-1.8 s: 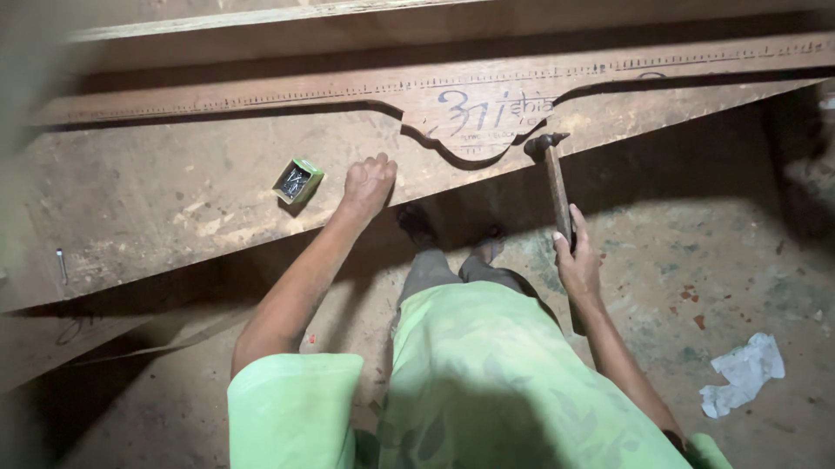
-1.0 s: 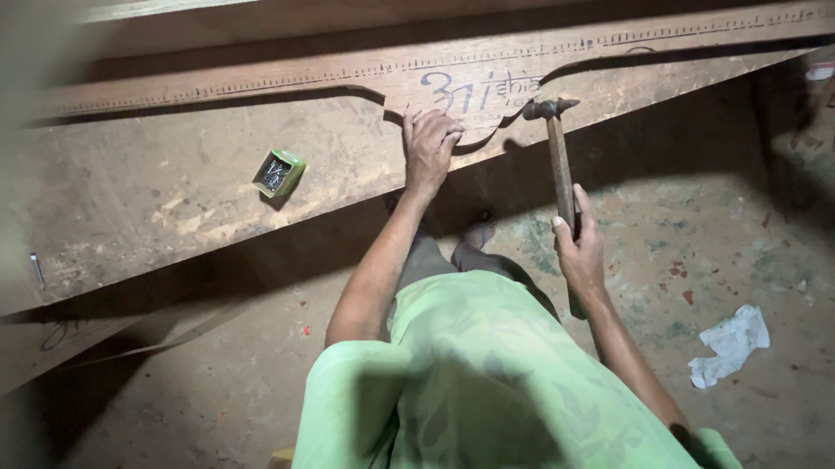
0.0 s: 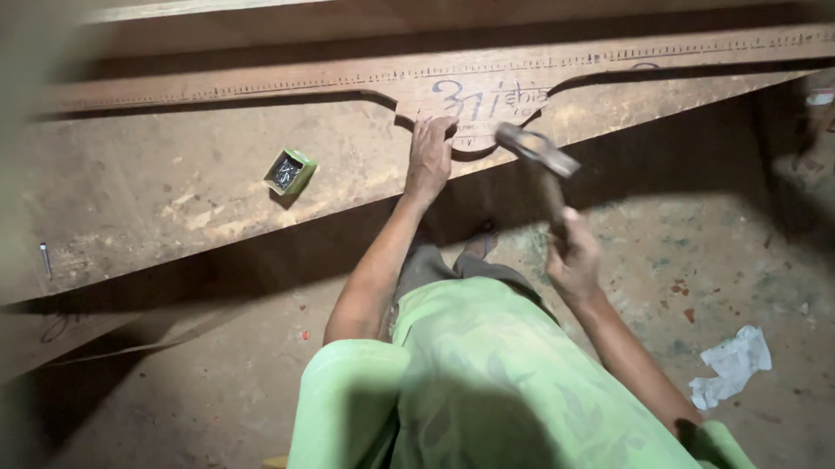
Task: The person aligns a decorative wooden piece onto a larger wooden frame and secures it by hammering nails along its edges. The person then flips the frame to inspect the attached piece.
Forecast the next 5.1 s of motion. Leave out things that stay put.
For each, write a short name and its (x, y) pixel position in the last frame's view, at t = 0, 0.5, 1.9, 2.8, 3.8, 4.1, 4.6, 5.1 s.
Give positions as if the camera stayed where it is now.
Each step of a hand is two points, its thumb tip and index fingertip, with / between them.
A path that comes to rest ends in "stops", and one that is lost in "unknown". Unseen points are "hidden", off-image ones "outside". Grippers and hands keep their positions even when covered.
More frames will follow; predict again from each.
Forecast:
wooden-handled hammer: (548, 186) (529, 171) (525, 170) (540, 193) (535, 151) (522, 129) (546, 137) (578, 128)
left hand: (449, 141)/(453, 120) (292, 165)/(288, 153) (296, 161)/(290, 161) (421, 133)/(422, 125) (472, 103)/(471, 101) (470, 106)/(469, 99) (422, 120)/(402, 99) (407, 101)/(372, 106)
right hand: (547, 228)/(550, 200) (541, 216)/(549, 184) (534, 215)/(546, 184) (544, 238)/(558, 210) (543, 199)/(558, 164) (537, 183)/(545, 146) (558, 195)/(570, 161) (591, 184)/(602, 149)

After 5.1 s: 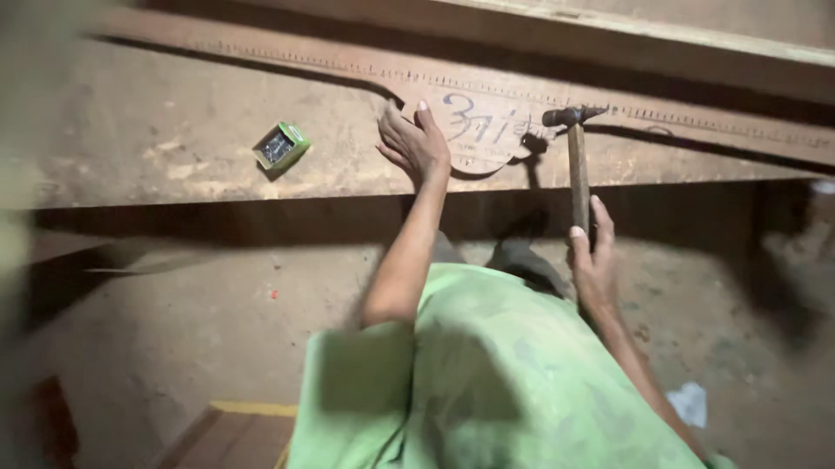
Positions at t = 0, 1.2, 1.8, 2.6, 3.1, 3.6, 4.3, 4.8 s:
wooden-handled hammer: (578, 176) (643, 175) (612, 182) (603, 156) (694, 185) (566, 171) (642, 135) (556, 147)
left hand: (418, 103)/(382, 99) (434, 120)/(390, 116) (439, 108)/(392, 107) (442, 104)/(395, 101) (444, 99)/(395, 98) stops
right hand: (575, 234)/(596, 202) (635, 228)/(659, 194) (620, 238)/(635, 209) (618, 220)/(625, 197) (642, 221)/(641, 182) (605, 225)/(598, 180) (597, 200)/(624, 154) (578, 193)/(583, 172)

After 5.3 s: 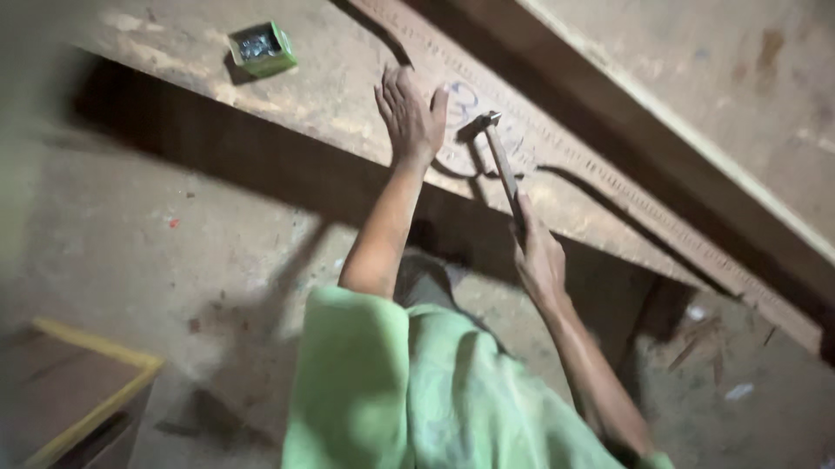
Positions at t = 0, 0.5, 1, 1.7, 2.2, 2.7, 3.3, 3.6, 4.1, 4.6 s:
wooden-handled hammer: (505, 172) (520, 178) (530, 206) (558, 199) (599, 236) (493, 196) (514, 191) (531, 201) (543, 164) (536, 140)
left hand: (446, 91)/(405, 67) (449, 88)/(406, 64) (450, 87)/(408, 65) (449, 84)/(406, 60) (450, 85)/(407, 61) (450, 82)/(409, 58) (450, 88)/(409, 61) (450, 89)/(411, 66) (438, 90)/(390, 77) (409, 141)/(378, 167)
right hand: (521, 231)/(530, 208) (531, 239)/(536, 201) (527, 259)/(538, 221) (538, 254)/(550, 223) (536, 262)/(563, 240) (528, 263)/(527, 222) (539, 247)/(537, 211) (557, 246)/(546, 209) (595, 216)/(576, 172) (574, 190)/(571, 151)

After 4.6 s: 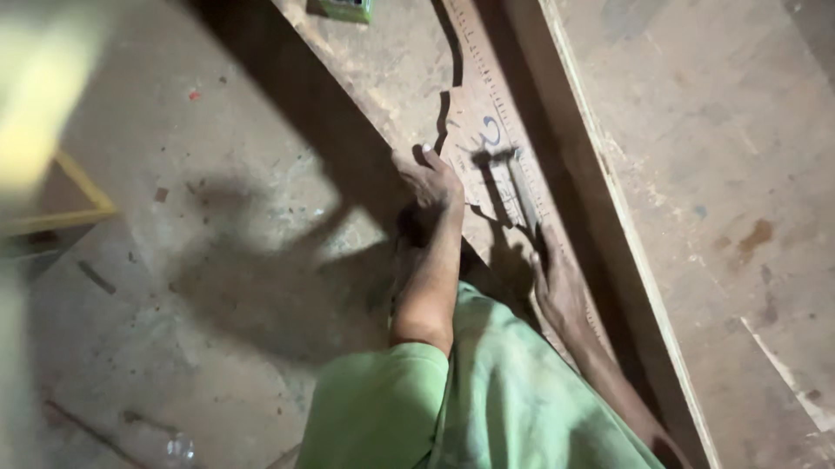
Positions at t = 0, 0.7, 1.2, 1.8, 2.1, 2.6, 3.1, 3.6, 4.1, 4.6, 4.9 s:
wooden-handled hammer: (526, 202) (495, 140) (533, 136) (496, 153) (582, 147) (508, 148) (530, 157) (512, 162) (444, 94) outside outside
small green box of nails: (344, 8) (344, 8) (344, 8) (344, 8) (344, 8) (344, 8) (344, 8) (344, 8) (366, 17) outside outside
left hand: (426, 145)/(390, 151) (430, 153)/(403, 148) (429, 148)/(400, 141) (430, 148)/(401, 141) (431, 145)/(401, 138) (435, 144)/(405, 137) (464, 147)/(410, 133) (414, 150)/(376, 112) (373, 48)/outside outside outside
right hand: (533, 259)/(548, 226) (513, 199)/(523, 162) (536, 204)/(550, 175) (536, 204)/(535, 166) (552, 203)/(561, 168) (529, 205)/(531, 182) (533, 219)/(547, 177) (504, 211)/(526, 182) (432, 142)/(451, 120) outside (373, 124)/(392, 100)

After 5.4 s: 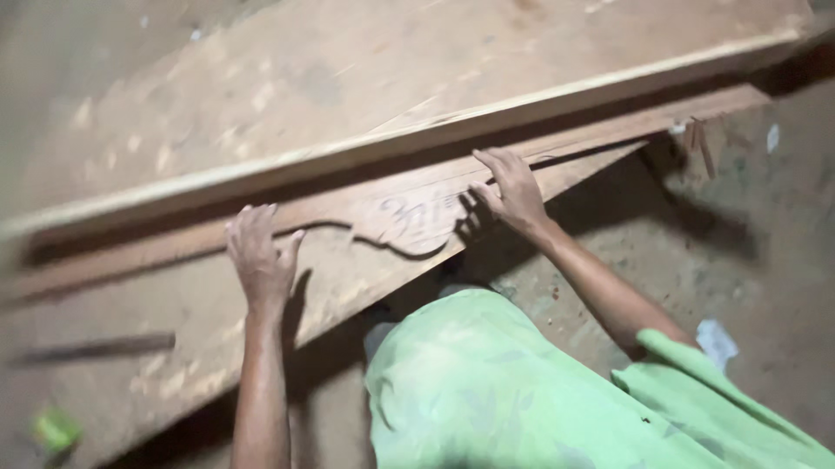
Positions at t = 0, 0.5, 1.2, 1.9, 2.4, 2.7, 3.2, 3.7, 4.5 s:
long wooden frame with carved ornament: (407, 180) (403, 181) (411, 168) (530, 241) (557, 342) (587, 412) (607, 428) (600, 433) (594, 402)
left hand: (301, 238)/(272, 211) (314, 180)/(288, 159) (340, 167)/(306, 152) (479, 235)/(442, 223) (511, 350)/(474, 342) (542, 427)/(512, 423) (551, 440)/(521, 423) (547, 439)/(542, 448) (544, 430)/(533, 433)
right hand: (473, 185)/(479, 151) (473, 136)/(496, 112) (502, 125)/(515, 107) (622, 190)/(635, 182) (624, 284)/(629, 275) (626, 330)/(621, 312) (642, 364)/(646, 350) (619, 374)/(621, 362) (647, 352)/(639, 327)

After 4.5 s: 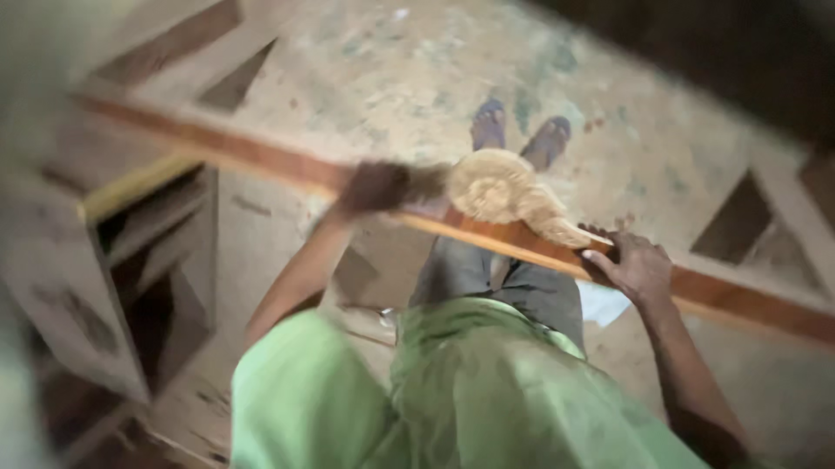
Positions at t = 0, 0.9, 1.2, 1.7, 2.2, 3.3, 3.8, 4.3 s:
long wooden frame with carved ornament: (483, 228) (386, 104) (329, 35) (316, 1) outside outside outside outside
left hand: (416, 193)/(405, 185) (299, 55)/(284, 54) outside outside outside outside unknown
right hand: (584, 258)/(611, 238) (496, 105)/(533, 116) (449, 15)/(485, 26) (453, 5)/outside (474, 113)/(504, 70) unknown

